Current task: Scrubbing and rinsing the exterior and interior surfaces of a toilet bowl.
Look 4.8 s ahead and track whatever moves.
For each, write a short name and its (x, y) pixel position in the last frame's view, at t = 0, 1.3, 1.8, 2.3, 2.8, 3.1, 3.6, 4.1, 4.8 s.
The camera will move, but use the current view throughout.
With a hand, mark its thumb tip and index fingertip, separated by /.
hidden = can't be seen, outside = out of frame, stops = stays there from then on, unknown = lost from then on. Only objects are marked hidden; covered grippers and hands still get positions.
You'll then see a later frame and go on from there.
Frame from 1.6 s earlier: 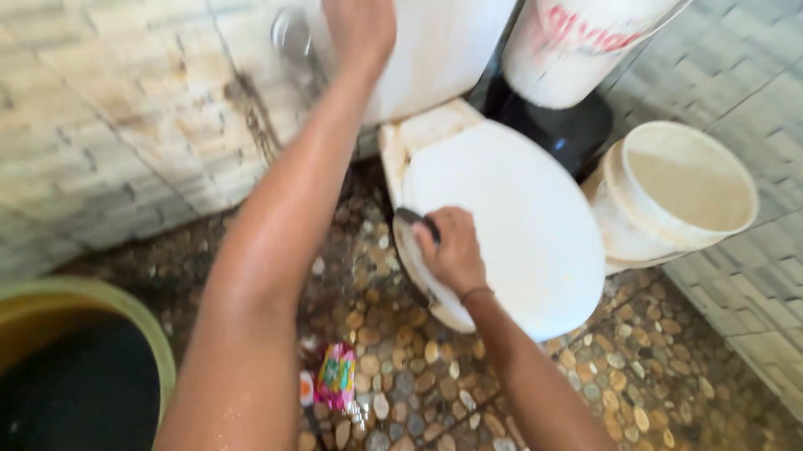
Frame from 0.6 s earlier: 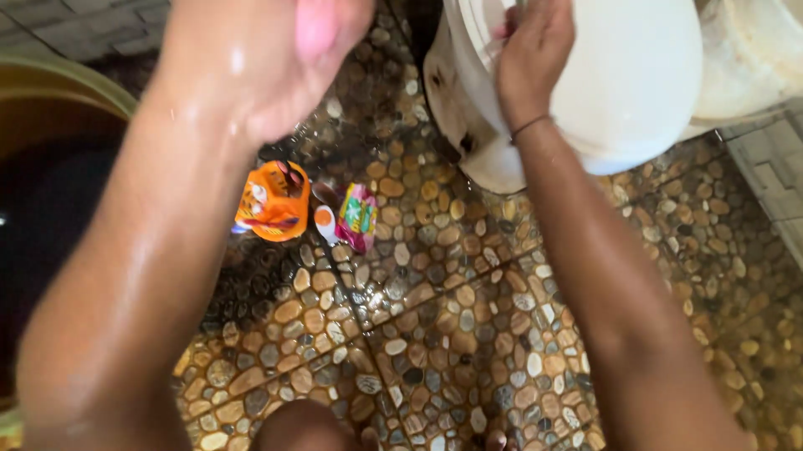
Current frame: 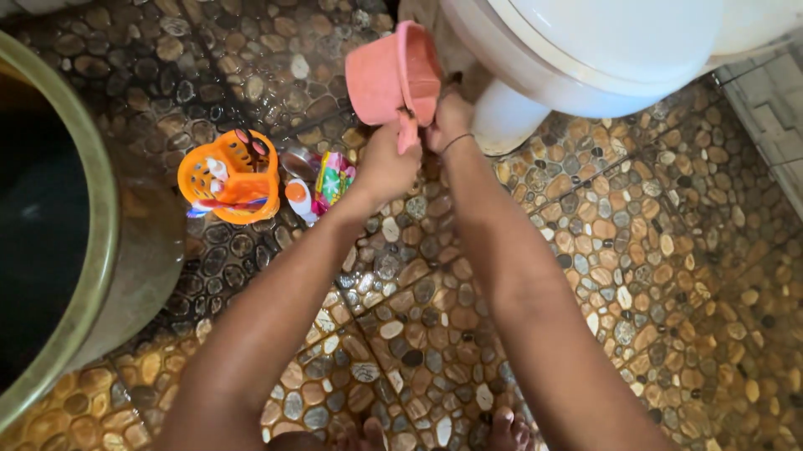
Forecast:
pink heart-shaped water dipper: (394, 78) (383, 53) (379, 45) (381, 32) (287, 39) outside outside outside outside
black scrub brush: (452, 83) hidden (428, 128) (403, 102) (348, 69) outside outside outside outside
left hand: (415, 144)/(417, 132) (380, 119)/(385, 101) (378, 102)/(387, 106) (368, 96)/(372, 99) (290, 118)/(295, 118) (119, 49)/(107, 38) outside (47, 189)/(77, 200) (208, 32)/(225, 87)
right hand: (451, 81)/(435, 79) (441, 106)/(446, 92) (429, 136)/(435, 123) (412, 109)/(405, 97) (347, 57)/(343, 69) outside outside outside outside

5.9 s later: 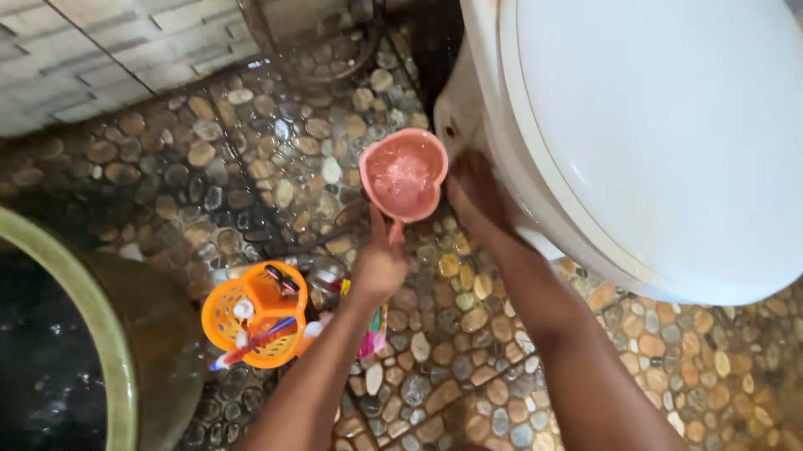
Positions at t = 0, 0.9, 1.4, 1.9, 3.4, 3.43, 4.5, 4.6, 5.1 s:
pink heart-shaped water dipper: (404, 174) (410, 157) (407, 162) (413, 198) (423, 208) (423, 209) (420, 203) (412, 192) (412, 192)
black scrub brush: hidden hidden hidden hidden hidden hidden (462, 252) (456, 249) (471, 208)
left hand: (400, 234)/(376, 205) (408, 219)/(381, 181) (405, 226)/(381, 187) (412, 265)/(387, 215) (420, 270)/(411, 244) (419, 268)/(413, 247) (415, 276)/(404, 250) (425, 270)/(417, 248) (480, 230)/(470, 199)
right hand: (459, 171)/(465, 144) (461, 166)/(468, 156) (476, 187)/(479, 191) (471, 260)/(477, 256) (460, 237)/(461, 223) (460, 239)/(462, 229) (437, 291)/(457, 265) (441, 289)/(467, 257) (459, 291)/(463, 266)

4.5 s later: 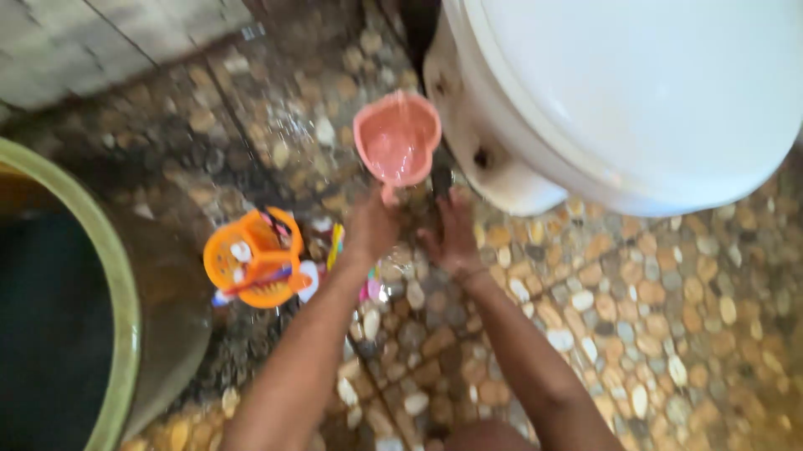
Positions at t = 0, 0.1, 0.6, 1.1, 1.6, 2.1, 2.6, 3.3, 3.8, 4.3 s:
pink heart-shaped water dipper: (397, 138) (384, 123) (384, 123) (384, 123) (384, 123) (384, 123) (393, 155) (392, 128) stops
black scrub brush: (442, 183) (435, 179) (451, 143) (465, 158) (472, 153) (463, 160) (465, 185) hidden hidden hidden
left hand: (399, 211)/(387, 190) (406, 201)/(397, 183) (463, 166)/(451, 137) (470, 176)/(480, 154) (472, 192)/(468, 157) (461, 190)/(461, 176) (394, 196)/(370, 178) (393, 171)/(387, 180) (386, 167)/(383, 167) (388, 167)/(379, 172)
right hand: (425, 229)/(441, 201) (429, 227)/(451, 194) (448, 229)/(449, 204) (468, 215)/(470, 209) (346, 199)/(349, 198) (482, 168)/(483, 170) (423, 168)/(432, 148) (431, 112)/(425, 93) (451, 198)/(455, 180) (456, 162)/(467, 153)

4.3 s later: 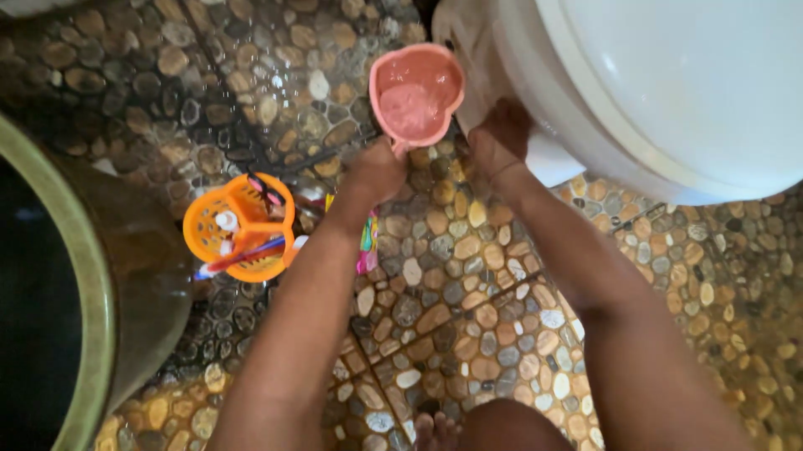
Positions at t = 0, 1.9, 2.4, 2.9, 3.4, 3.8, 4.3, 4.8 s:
pink heart-shaped water dipper: (415, 94) (411, 91) (411, 103) (414, 103) (411, 98) (409, 96) (417, 103) (439, 156)
black scrub brush: hidden (497, 134) (491, 180) (508, 202) (515, 192) (549, 186) (521, 195) (524, 165)
left hand: (405, 139)/(393, 143) (401, 142)/(387, 148) (397, 145)/(384, 148) (396, 142)/(383, 144) (394, 144)/(377, 150) (393, 149)/(376, 152) (396, 146)/(382, 147) (407, 204)/(400, 220)
right hand: (474, 141)/(486, 132) (503, 170)/(500, 150) (527, 179)/(519, 158) (503, 219)/(498, 205) (519, 182)/(522, 178) (528, 201)/(526, 202) (535, 189)/(532, 198) (539, 187)/(541, 164)

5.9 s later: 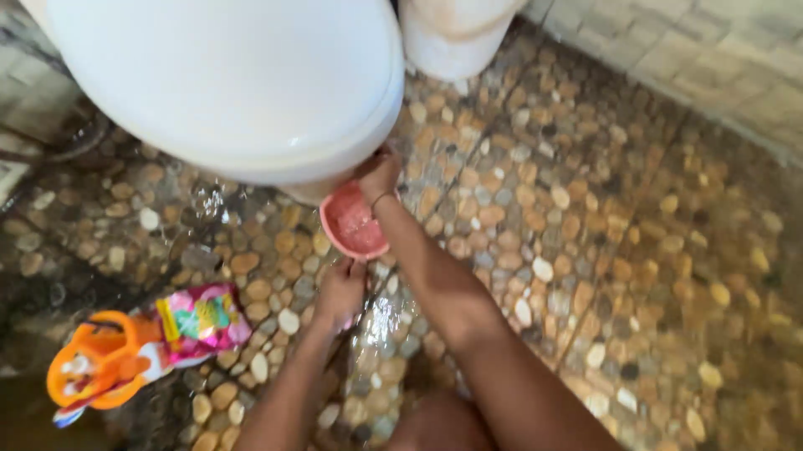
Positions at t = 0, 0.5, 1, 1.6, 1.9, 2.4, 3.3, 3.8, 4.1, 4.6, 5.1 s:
pink heart-shaped water dipper: (356, 220) (422, 193) (343, 242) (310, 269) (311, 254) (300, 267) (312, 267) (314, 268) (312, 270) (309, 275) (309, 282)
black scrub brush: (350, 177) (374, 144) (377, 161) (381, 178) (372, 178) (374, 184) (385, 170) (386, 173) (383, 190) hidden hidden
left hand: (365, 255)/(372, 270) (415, 246)/(406, 232) (345, 280)/(343, 281) (315, 317)/(323, 322) (317, 306)/(326, 321) (305, 318)/(311, 331) (322, 316)/(328, 321) (321, 312)/(329, 315) (319, 316)/(321, 312) (324, 322)/(321, 319) (321, 335)/(314, 328)
right hand: (364, 146)/(363, 134) (359, 129)/(356, 120) (376, 134)/(363, 129) (362, 176)/(376, 170) (356, 185)/(372, 173) (365, 188)/(389, 170) (378, 181)/(384, 166) (383, 175)/(387, 169) (376, 199)/(381, 191) (382, 182)/(383, 178) (382, 149)/(380, 144)

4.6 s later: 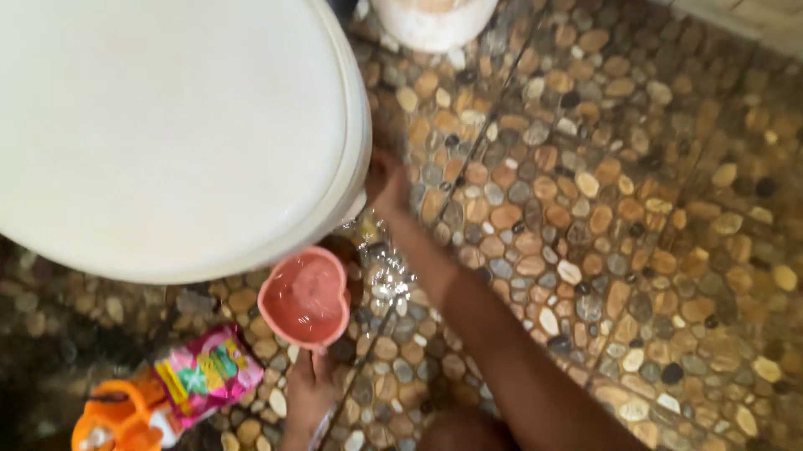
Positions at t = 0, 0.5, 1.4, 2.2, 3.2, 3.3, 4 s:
pink heart-shaped water dipper: (305, 297) (309, 299) (310, 292) (311, 294) (305, 303) (310, 315) (300, 307)
black scrub brush: hidden hidden (381, 168) (369, 169) (335, 200) (332, 214) (411, 155)
left hand: (326, 348)/(325, 340) (328, 355)/(322, 344) (331, 341)/(321, 321) (318, 353)/(320, 346) (307, 358)/(311, 344) (306, 356)/(311, 341) (308, 354)/(310, 337)
right hand: (370, 180)/(371, 175) (363, 145)/(360, 139) (367, 167)/(375, 147) (363, 184)/(385, 159) (340, 230)/(314, 216) (337, 223)/(310, 210) (383, 178)/(374, 159)

